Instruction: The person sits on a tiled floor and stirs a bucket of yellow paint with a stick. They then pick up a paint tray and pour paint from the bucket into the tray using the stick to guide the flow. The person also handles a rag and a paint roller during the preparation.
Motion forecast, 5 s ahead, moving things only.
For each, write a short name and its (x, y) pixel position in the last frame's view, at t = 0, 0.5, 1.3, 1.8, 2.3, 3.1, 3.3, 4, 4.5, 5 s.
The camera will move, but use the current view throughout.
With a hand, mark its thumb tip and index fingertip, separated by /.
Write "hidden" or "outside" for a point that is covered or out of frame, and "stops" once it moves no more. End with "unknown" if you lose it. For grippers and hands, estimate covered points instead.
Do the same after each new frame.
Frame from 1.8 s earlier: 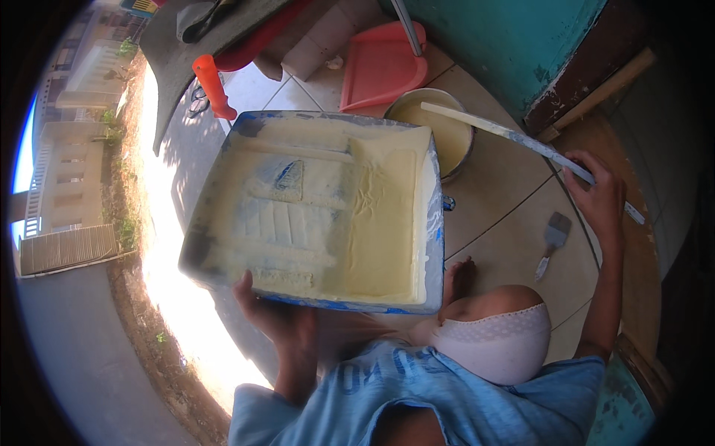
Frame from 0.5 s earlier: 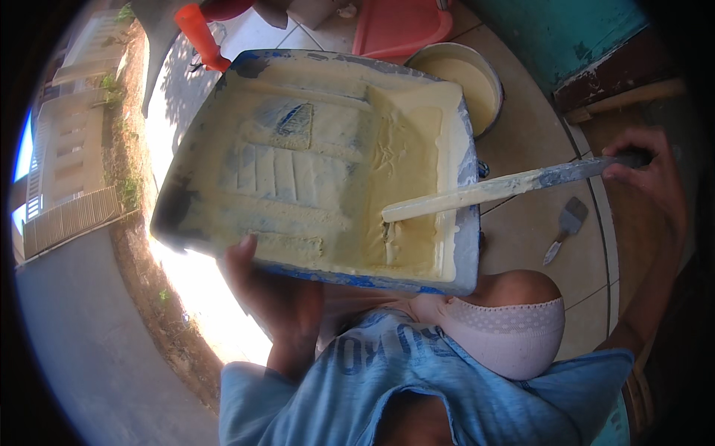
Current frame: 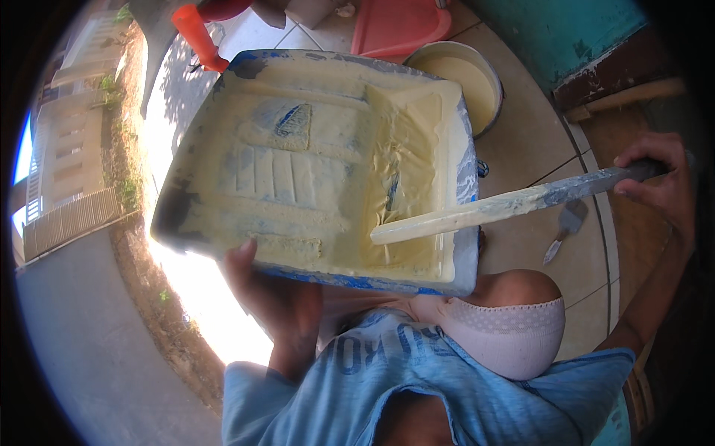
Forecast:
blue paint tray coated in yellow paint: (320, 173) (321, 171) (322, 171) (321, 169) (323, 167) (323, 162) (322, 162) (324, 161) (326, 162) (331, 164)
flat wooden stirring stick: (531, 198) (524, 163) (540, 156) (545, 155) (555, 134) (572, 96) (558, 140) (544, 148) (542, 128) (542, 129)
left hand: (239, 238)/(253, 208) (243, 238)/(254, 206) (252, 242)/(256, 210) (253, 242)/(254, 209) (253, 242)/(255, 208) (251, 233)/(262, 209) (243, 235)/(258, 217) (249, 236)/(261, 210) (258, 246)/(254, 208) (259, 242)/(255, 204)
right hand: (619, 189)/(633, 160) (599, 164)/(611, 135) (616, 150)/(625, 122) (625, 139)/(628, 96) unknown

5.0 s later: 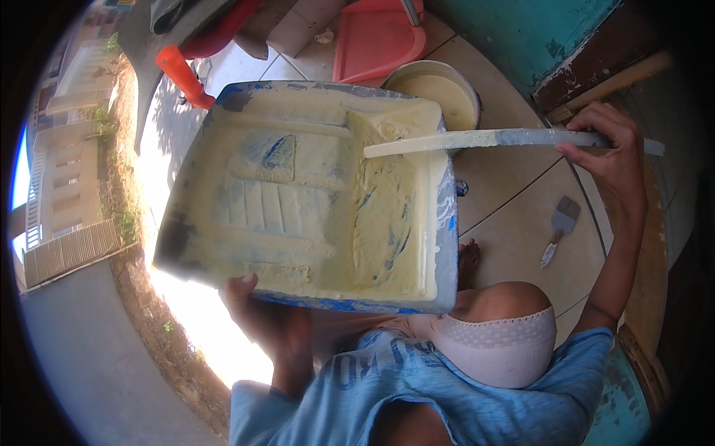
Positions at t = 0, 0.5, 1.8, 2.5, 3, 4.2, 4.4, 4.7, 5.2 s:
blue paint tray coated in yellow paint: (309, 197) (311, 195) (311, 189) (309, 189) (303, 194) (303, 190) (303, 194) (296, 195) (295, 194)
flat wooden stirring stick: (517, 137) (514, 114) (548, 149) (560, 150) (560, 167) (575, 175) (554, 171) (576, 167) (577, 158)
left hand: (247, 278)/(243, 240) (251, 280)/(248, 242) (257, 268)/(270, 251) (259, 267)/(270, 245) (271, 272)/(273, 237) (271, 259)/(278, 221) (263, 253)/(281, 212) (257, 259)/(287, 206) unknown
right hand: (566, 149)/(579, 130) (557, 129)/(572, 114) (593, 177)/(603, 161) (596, 185)/(611, 169) (579, 191)/(592, 173) (573, 186)/(591, 174) (554, 184)/(567, 170) (582, 194)/(598, 177) (590, 179)/(606, 166)

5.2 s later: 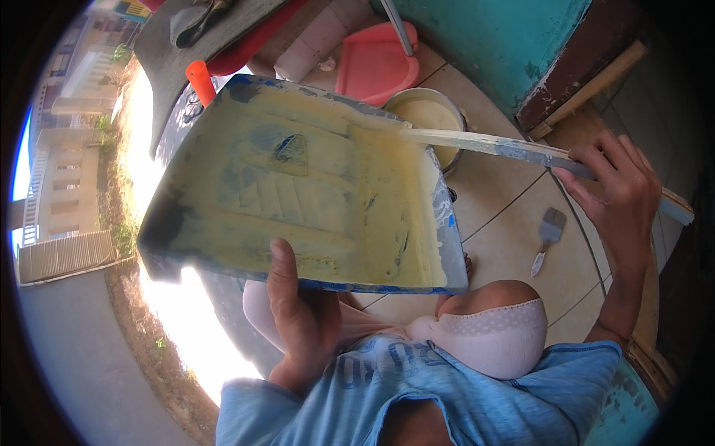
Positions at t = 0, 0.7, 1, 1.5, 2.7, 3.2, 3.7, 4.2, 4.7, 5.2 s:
blue paint tray coated in yellow paint: (308, 191) (306, 190) (306, 192) (305, 184) (302, 179) (301, 176) (327, 168) (332, 193) (324, 182) (314, 169)
flat wooden stirring stick: (550, 157) (539, 172) (543, 162) (524, 148) (528, 142) (539, 179) (545, 141) (537, 149) (534, 151) (563, 142)
right hand: (564, 174)/(576, 160) (555, 184)/(566, 169) (561, 178)/(573, 164) (548, 164)/(558, 147) (548, 153)/(556, 138) (575, 189)/(589, 167) (549, 152)/(561, 139) (554, 158)/(570, 150) (546, 159)/(556, 147) (577, 156)/(588, 142)

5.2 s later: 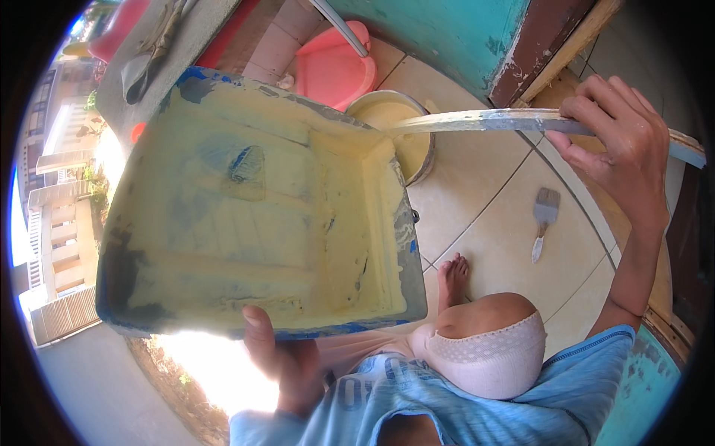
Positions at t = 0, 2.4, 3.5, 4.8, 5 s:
blue paint tray coated in yellow paint: (260, 209) (281, 223) (277, 259) (283, 279) (249, 299)
flat wooden stirring stick: (542, 120) (443, 113) (457, 71) (492, 62) (483, 60)
left hand: (233, 303)/(247, 270) (152, 292)/(142, 286) (198, 350)/(205, 336) (248, 350)/(257, 329) (226, 379)/(237, 364)
right hand: (563, 134)/(573, 115) (540, 124)/(543, 101) (441, 86)/(437, 82) (472, 78)/(465, 64) (455, 73)/(444, 56)

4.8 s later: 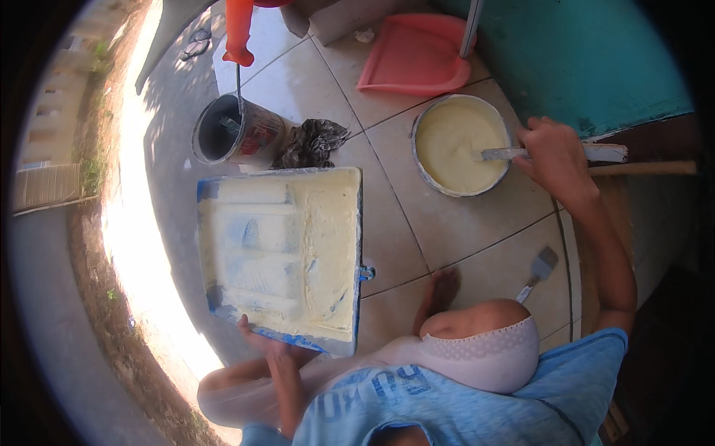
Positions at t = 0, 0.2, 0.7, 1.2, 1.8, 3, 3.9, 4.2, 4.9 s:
blue paint tray coated in yellow paint: (284, 256) (246, 266) (208, 303) (208, 286) (204, 253) (254, 222) (271, 201) (274, 205) (283, 241)
dark brown rag: (309, 152) (309, 152) (304, 190) (355, 201) (461, 222) (505, 232) (478, 242) (499, 233) (413, 212)
left hand: (241, 315)/(251, 293) (217, 334)/(227, 318) (194, 379)/(200, 369) (187, 366)/(197, 357) (169, 314)/(177, 304) (200, 286)/(203, 278) (212, 264)/(215, 253) (216, 266)/(229, 247) (239, 286)/(247, 264)
right hand: (525, 161)/(526, 146) (511, 161)/(510, 141) (284, 187)/(288, 145) (383, 206)/(393, 177) (493, 219)/(497, 187) (509, 185)/(520, 161) (454, 227)/(453, 210) (503, 208)/(512, 194) (396, 199)/(408, 172)

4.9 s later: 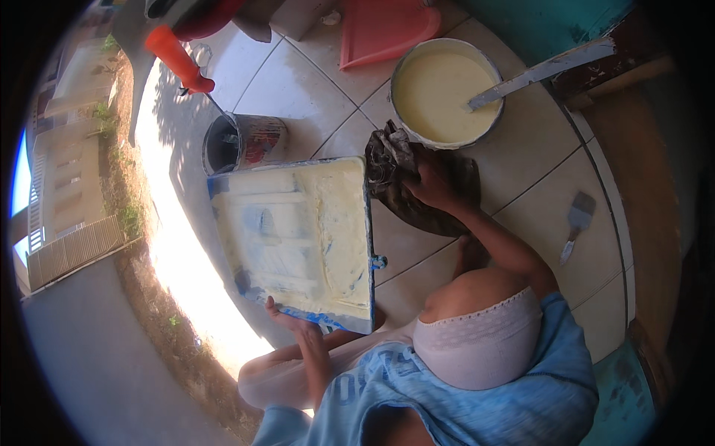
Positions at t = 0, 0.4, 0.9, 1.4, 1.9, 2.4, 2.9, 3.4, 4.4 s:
blue paint tray coated in yellow paint: (297, 242) (322, 251) (345, 219) (344, 202) (341, 198) stops
flat wooden stirring stick: (540, 71) (540, 71) (540, 71) (540, 71) (540, 71) (540, 71) (540, 71) (502, 89) (525, 108)
dark brown rag: (420, 184) (420, 177) (458, 188) (474, 195) (485, 209) (489, 216) stops
left hand: (268, 298)/(274, 276) (288, 300)/(295, 279) (310, 261)/(316, 242) (322, 234)/(335, 213) (331, 228)/(342, 222) (268, 238)/(259, 246) (265, 315)/(244, 281) (300, 329)/(276, 289) (297, 315)/(277, 275)
right hand: (399, 175)/(404, 145) (401, 198)/(385, 178) (457, 216)/(447, 194) (515, 207)/(513, 197) (539, 233)/(541, 213) (532, 249)/(538, 225) (528, 221)/(559, 178) (477, 19)/(513, 77) (517, 71)/(530, 115)

